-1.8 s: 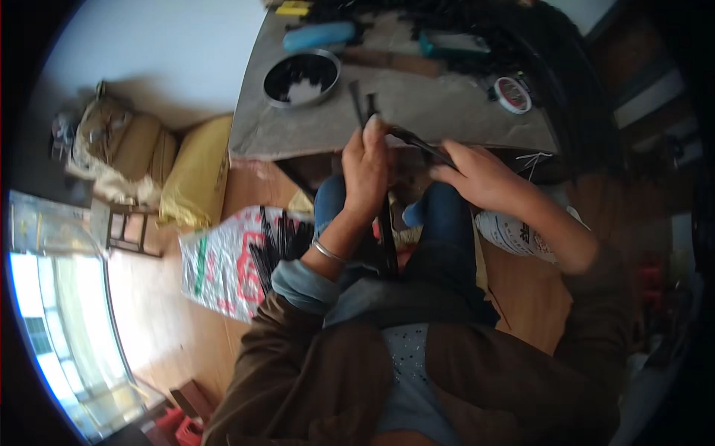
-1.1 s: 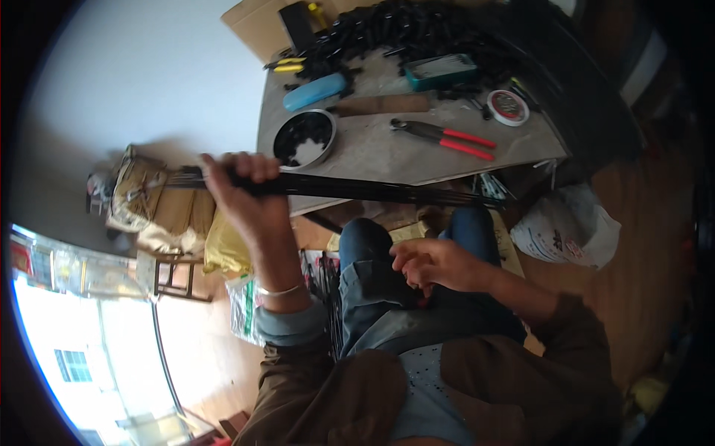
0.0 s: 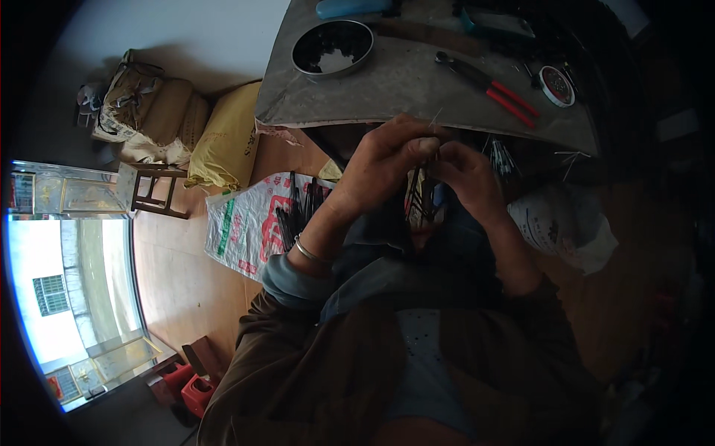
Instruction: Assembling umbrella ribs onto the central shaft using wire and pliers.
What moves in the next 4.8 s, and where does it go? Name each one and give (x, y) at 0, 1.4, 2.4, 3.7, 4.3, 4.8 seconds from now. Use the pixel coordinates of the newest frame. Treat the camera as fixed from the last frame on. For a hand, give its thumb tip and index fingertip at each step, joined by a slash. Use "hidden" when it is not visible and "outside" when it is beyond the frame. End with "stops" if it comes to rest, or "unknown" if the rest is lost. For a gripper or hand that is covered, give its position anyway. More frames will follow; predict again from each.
black umbrella rib assembly with hub: (423, 195) (414, 162) (419, 161) (428, 165) (431, 173) (429, 173)
small black plastic hub cap: hidden hidden (353, 43) (427, 81) (431, 100) (430, 103)
short silver binding wire: (435, 120) (414, 99) (416, 103) hidden hidden hidden
left hand: (435, 145)/(444, 131) (390, 53)/(397, 77) (347, 54)/(346, 47) (415, 68)/(430, 73) (415, 81)/(432, 91) (418, 86)/(442, 91)
right hand: (430, 168)/(432, 161) (425, 146)/(422, 142) (430, 145)/(425, 144) (433, 136)/(427, 138) (432, 145)/(425, 144) (428, 146)/(421, 146)

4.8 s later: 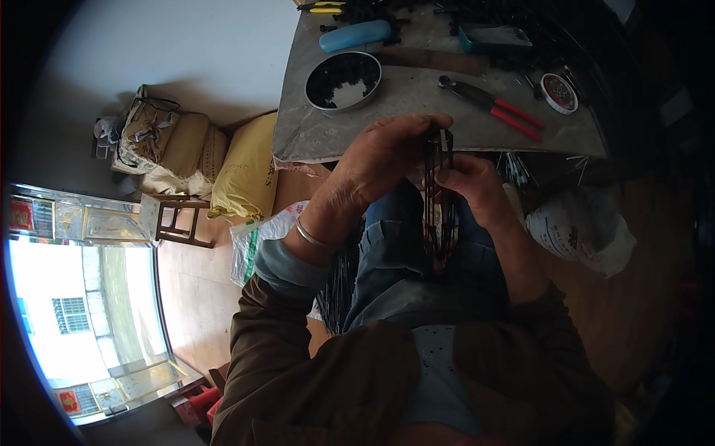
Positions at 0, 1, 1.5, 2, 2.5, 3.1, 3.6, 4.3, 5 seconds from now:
black umbrella rib assembly with hub: (439, 201) (433, 200) (438, 198) (438, 199) (438, 205) (439, 219) (439, 209) stops
small black plastic hub cap: (433, 133) (426, 136) (439, 130) (433, 130) (437, 142) (442, 174) (440, 148) (430, 129) (418, 142)
short silver binding wire: hidden hidden hidden (415, 130) (416, 136) (423, 159) hidden hidden (443, 151)
left hand: (420, 118)/(443, 119) (413, 120)/(432, 123) (429, 129)/(438, 125) (433, 144)/(435, 120) (433, 156)/(441, 129) (431, 202)/(454, 159) (430, 161)/(452, 114) (449, 140)/(431, 130) (439, 160)/(435, 147)
right hand: (437, 173)/(431, 173) (430, 177)/(425, 174) (436, 171)/(432, 171) (440, 165)/(432, 167) (436, 172)/(440, 182) (438, 211)/(435, 201) (435, 191)/(433, 189) (428, 167)/(439, 178) (428, 176)/(441, 188)

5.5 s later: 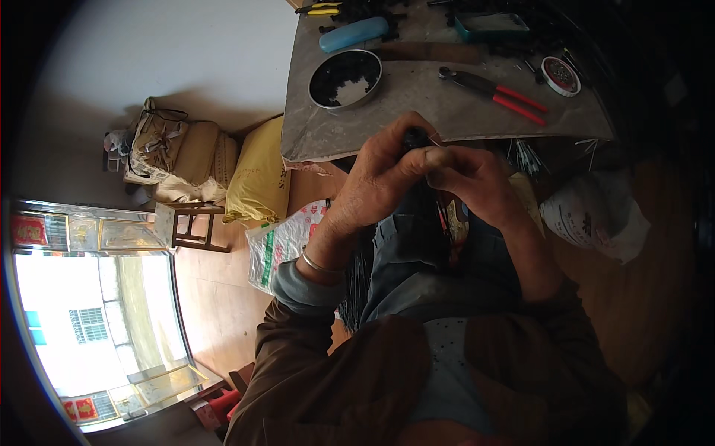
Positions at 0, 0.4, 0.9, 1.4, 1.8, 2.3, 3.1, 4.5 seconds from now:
black umbrella rib assembly with hub: (437, 203) (412, 204) (410, 210) (413, 207) (415, 208) (414, 213) (412, 215) (404, 230)
red-handled pliers: (493, 91) (493, 91) (493, 91) (493, 91) (491, 89) (498, 139) (494, 134) (478, 198)
small black plastic hub cap: (416, 136) (391, 135) (391, 145) (399, 153) hidden hidden hidden hidden
short silver binding wire: (435, 144) (410, 140) (401, 150) (410, 145) (416, 141) (423, 139) (422, 135) (420, 163)
left hand: (442, 156)/(437, 149) (358, 127)/(415, 141) (362, 136)/(404, 151) (370, 138)/(409, 161) (384, 127)/(424, 141) (386, 113)/(430, 140) (390, 114)/(430, 135) (376, 131)/(426, 156)
right hand: (427, 175)/(442, 184) (412, 160)/(427, 131) (405, 152)/(420, 158) (421, 143)/(421, 161) (495, 103)/(508, 97) (517, 149)/(522, 128) (515, 141)/(514, 130) (489, 216)/(492, 222)

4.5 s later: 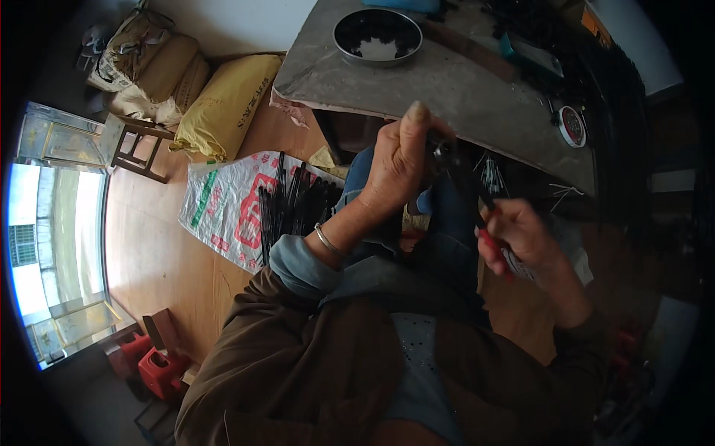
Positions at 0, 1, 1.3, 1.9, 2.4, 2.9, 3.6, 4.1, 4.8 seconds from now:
black umbrella rib assembly with hub: (402, 212) (402, 209) (401, 211) (402, 191) (417, 187) (412, 190) (412, 198) (418, 193) (408, 185)
red-handled pliers: (477, 203) (475, 218) (473, 218) (478, 215) (572, 110) (567, 104) (578, 97) (487, 127) (461, 109)
small black plastic hub cap: hidden hidden hidden hidden (407, 134) (423, 128) (424, 134) (433, 133) (418, 137)
left hand: (416, 99)/(445, 144) (425, 105)/(447, 157) (427, 110)/(447, 161) (384, 98)/(415, 138) (395, 96)/(425, 144) (410, 91)/(440, 142) (410, 94)/(442, 145) (420, 116)/(448, 119) (401, 127)/(429, 114)
right hand: (486, 224)/(482, 230) (480, 228)/(452, 235) (476, 231)/(455, 248) (486, 218)/(484, 203) (570, 118)/(573, 116) (570, 113)/(575, 112) (577, 109)/(579, 113) (467, 117)/(462, 138) (433, 102)/(431, 115)

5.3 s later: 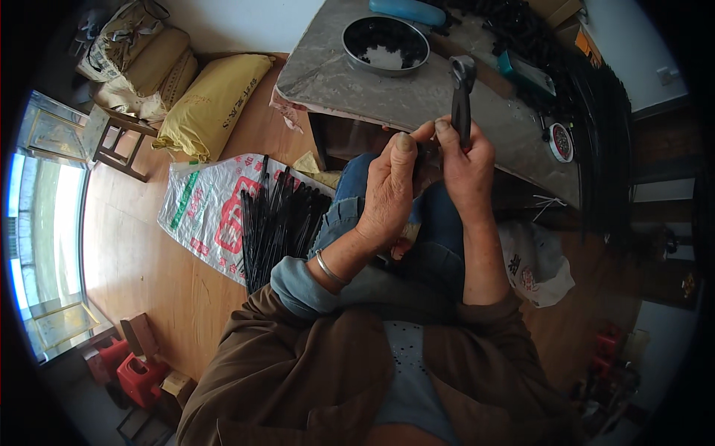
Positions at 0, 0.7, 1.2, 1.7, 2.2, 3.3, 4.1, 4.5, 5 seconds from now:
black umbrella rib assembly with hub: (413, 201) (409, 204) (407, 204) (398, 219) (403, 221) (206, 130) (284, 230) (278, 223) (278, 223)
red-handled pliers: (461, 125) (463, 137) (453, 145) (469, 217) (475, 215) (501, 117) (509, 126) stops
left hand: (408, 134)/(432, 128) (399, 127)/(433, 127) (396, 117)/(431, 129) (414, 111)/(437, 158) (428, 118)/(443, 157) unknown
right hand: (441, 122)/(437, 130) (437, 134)/(425, 145) (426, 144)/(420, 137) (460, 229)/(443, 212) (466, 223)/(461, 221) (492, 126)/(508, 115) (573, 129)/(576, 123) (602, 147)/(609, 151) (604, 136)/(608, 149)

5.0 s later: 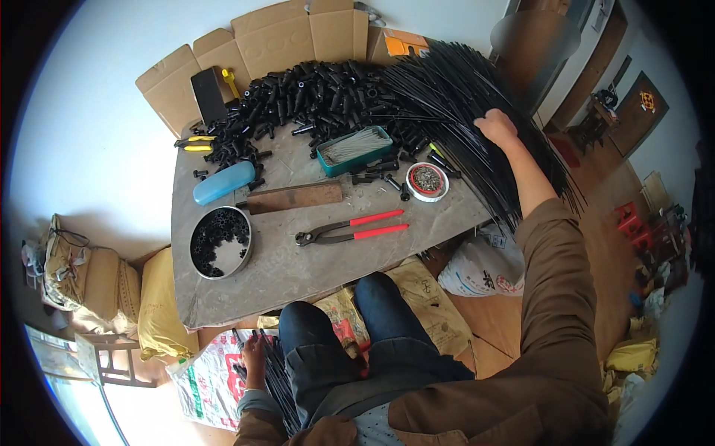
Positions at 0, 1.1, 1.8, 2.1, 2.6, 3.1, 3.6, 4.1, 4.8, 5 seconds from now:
bunch of loose black umbrella ribs: (475, 117) (507, 37) (233, 189) (226, 136) (229, 114) (258, 140) (283, 164) (288, 163) (268, 155) (276, 159)
left hand: (260, 338)/(255, 339) (274, 339)/(274, 334) (290, 200)/(310, 192) (215, 57)/(259, 121) (172, 86)/(249, 93) (245, 101)/(277, 98) (275, 117)/(293, 136) (275, 116)/(293, 110) (261, 118)/(273, 107) (259, 116)/(273, 101)
right hand: (474, 114)/(487, 121) (538, 49)/(537, 47) (346, 229)/(347, 212) (283, 242)/(289, 247) (278, 232)/(283, 236) (328, 290)/(305, 278) (365, 267)/(341, 262) (363, 266)/(348, 265) (415, 191)/(401, 197) (470, 95)/(463, 100)

